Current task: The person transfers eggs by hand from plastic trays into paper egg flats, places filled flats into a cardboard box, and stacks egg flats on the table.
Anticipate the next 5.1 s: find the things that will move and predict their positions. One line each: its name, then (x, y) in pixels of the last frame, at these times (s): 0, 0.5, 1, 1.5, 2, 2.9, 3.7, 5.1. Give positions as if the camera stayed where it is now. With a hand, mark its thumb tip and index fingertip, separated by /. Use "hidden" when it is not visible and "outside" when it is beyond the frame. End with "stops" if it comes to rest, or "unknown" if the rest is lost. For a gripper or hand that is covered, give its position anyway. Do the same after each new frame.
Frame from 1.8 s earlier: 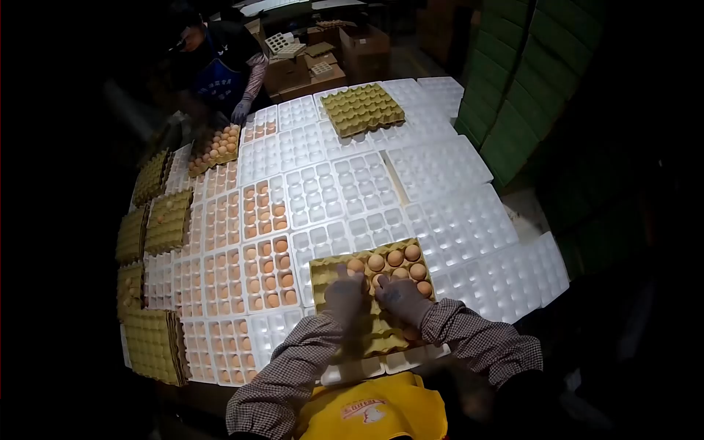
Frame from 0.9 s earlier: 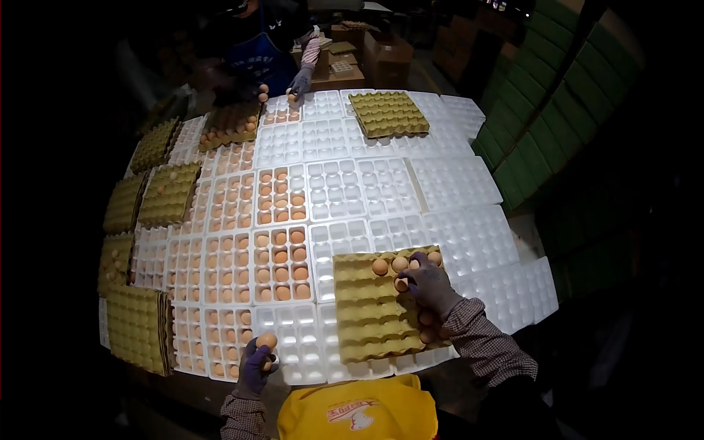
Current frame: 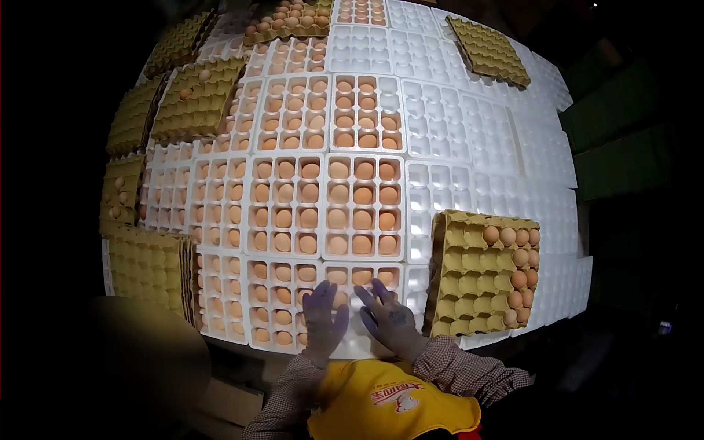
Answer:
brown egg: hidden hidden (518, 299) (447, 319) (359, 333) hidden hidden hidden
brown egg: hidden hidden (533, 299) (529, 298) (420, 368) hidden hidden hidden
brown egg: hidden hidden (534, 237) (534, 237) (534, 237) (534, 237) (540, 239) (522, 171)
left hand: (344, 306)/(335, 289) (507, 251)/(512, 224) (512, 331)/(513, 323) (523, 308)/(522, 303) (370, 341)/(353, 328) (443, 327)/(442, 317) (534, 281)/(528, 276) (464, 224)/(464, 195)
right hand: (364, 312)/(355, 291) (512, 243)/(517, 222) (525, 329)/(530, 319) (522, 311)/(531, 293) (417, 377)/(420, 357) (550, 293)/(555, 281) (556, 256)/(556, 239) (542, 166)/(520, 161)

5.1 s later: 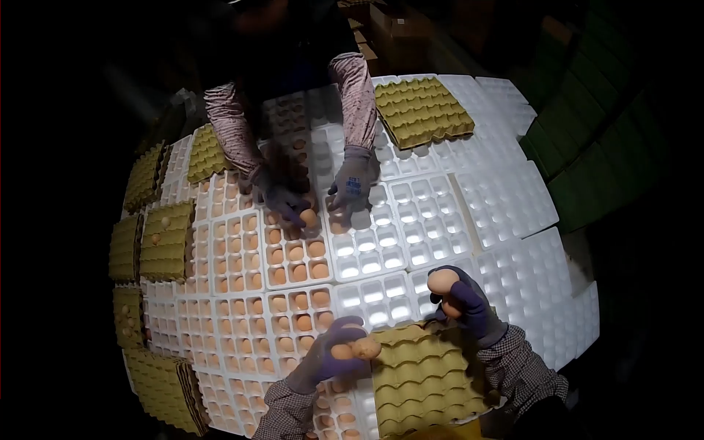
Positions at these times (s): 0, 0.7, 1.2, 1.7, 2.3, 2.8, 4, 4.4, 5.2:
green paper egg flat: (427, 379) (427, 379) (427, 379) (327, 358) (230, 315) stops
green paper egg flat: hidden hidden hidden (432, 367) (432, 367) (432, 367) (432, 367) (432, 367) (506, 348)
blemished brown egg: (366, 349) (405, 372) (405, 372) (280, 348) (198, 310) stops
left hand: (363, 363)/(365, 333) (351, 261)/(341, 247) (353, 355)/(342, 341) (263, 396)/(268, 390) (402, 437)/(402, 433) (390, 412)/(385, 405) (349, 310)/(349, 284) (396, 306)/(393, 292) (477, 369)/(468, 363)
right hand: (453, 285)/(434, 276) (376, 263)/(377, 247) (416, 253)/(410, 232) (487, 376)/(486, 353) (418, 432)/(416, 428) (427, 421)/(428, 415) (380, 283)/(374, 270) (512, 307)/(509, 294) (561, 321)/(559, 315)

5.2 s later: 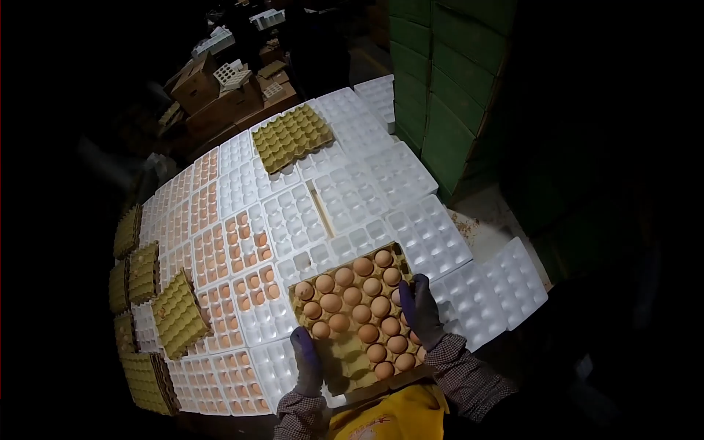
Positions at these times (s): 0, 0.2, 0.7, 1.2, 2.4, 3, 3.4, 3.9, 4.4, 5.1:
green paper egg flat: (357, 319) (389, 308) stops
brown egg: hidden hidden hidden hidden hidden (338, 281) (338, 281) (337, 282) (269, 346) hidden
brown egg: hidden hidden hidden hidden hidden hidden hidden (376, 283) (322, 325) hidden
left hand: (301, 330)/(306, 328) (345, 316)/(343, 314) (410, 359)/(404, 341) (404, 337)/(397, 325) (228, 327)/(221, 322) (351, 322)/(351, 311) (345, 304)/(339, 292) (361, 294)/(356, 289) (276, 354)/(263, 347) (247, 368)/(249, 363)
right hand: (401, 286)/(412, 281) (428, 275)/(434, 270) (437, 333)/(435, 322) (426, 330)/(418, 315) (235, 324)/(227, 316) (380, 315)/(377, 304) (367, 307)/(366, 303) (384, 305)/(381, 294) (324, 337)/(329, 318) (266, 373)/(255, 367)

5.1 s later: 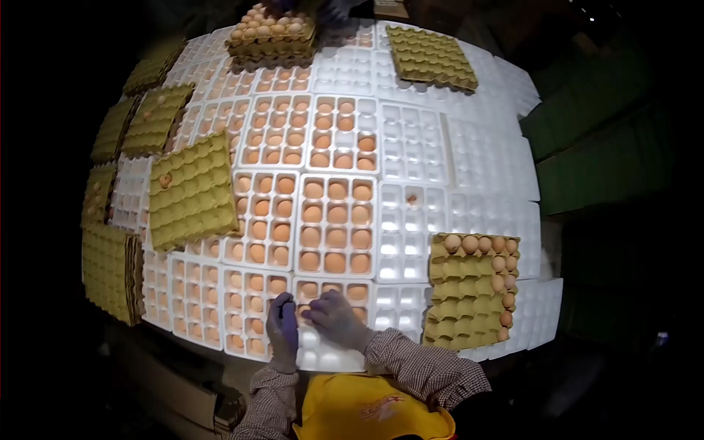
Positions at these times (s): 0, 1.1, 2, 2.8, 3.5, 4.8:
brown egg: (452, 243) (433, 242) hidden hidden hidden hidden
left hand: (288, 306)/(289, 298) (479, 249)/(471, 234) (508, 252)/(503, 237) (312, 358)/(296, 342) (330, 328)/(329, 309) (523, 292)/(522, 278)
right hand: (316, 320)/(306, 309) (527, 270)/(527, 252) (526, 344)/(521, 339) (354, 376)/(344, 368) (501, 354)/(512, 348) (539, 291)/(538, 287)

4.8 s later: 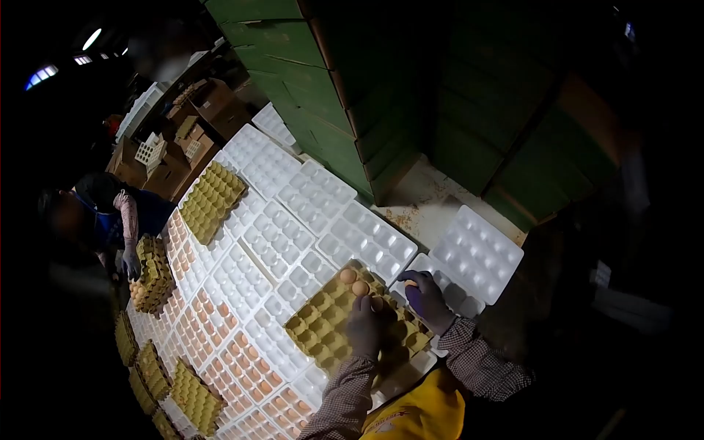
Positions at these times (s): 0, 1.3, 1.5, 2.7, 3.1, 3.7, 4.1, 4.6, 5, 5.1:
green paper egg flat: (354, 327) (354, 327) (354, 327) outside outside stops
left hand: (381, 308)/(369, 299) (237, 316)/(235, 305) (226, 302)/(221, 294) outside outside outside outside outside (467, 430)/(459, 432) (466, 428)/(458, 431)
right hand: (402, 288)/(403, 280) (255, 301)/(248, 298) (227, 285)/(223, 280) (297, 392)/(294, 371) outside outside outside outside outside outside

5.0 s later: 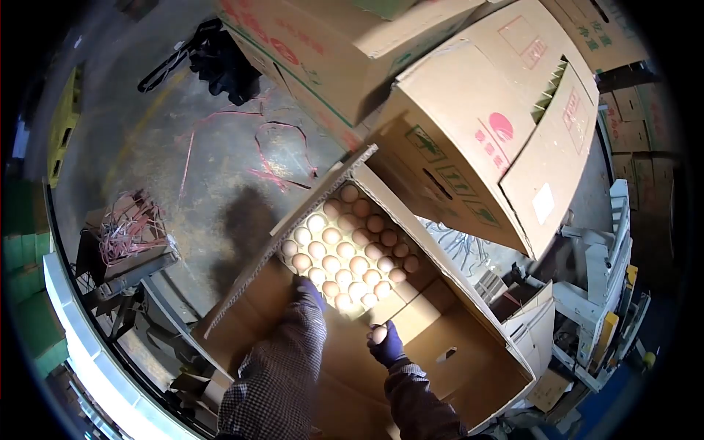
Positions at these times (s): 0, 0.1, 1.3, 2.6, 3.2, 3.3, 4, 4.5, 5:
paper flat full of eggs: (350, 251) (348, 250) hidden outside outside outside outside stops
left hand: (302, 280)/(315, 282) (302, 277)/(316, 281) (309, 315)/(321, 308) outside (259, 404)/(278, 382) (230, 410)/(251, 391) outside outside outside
right hand: (388, 319)/(373, 325) (379, 323)/(365, 330) (406, 231)/(405, 223) (484, 384)/(434, 379) unknown

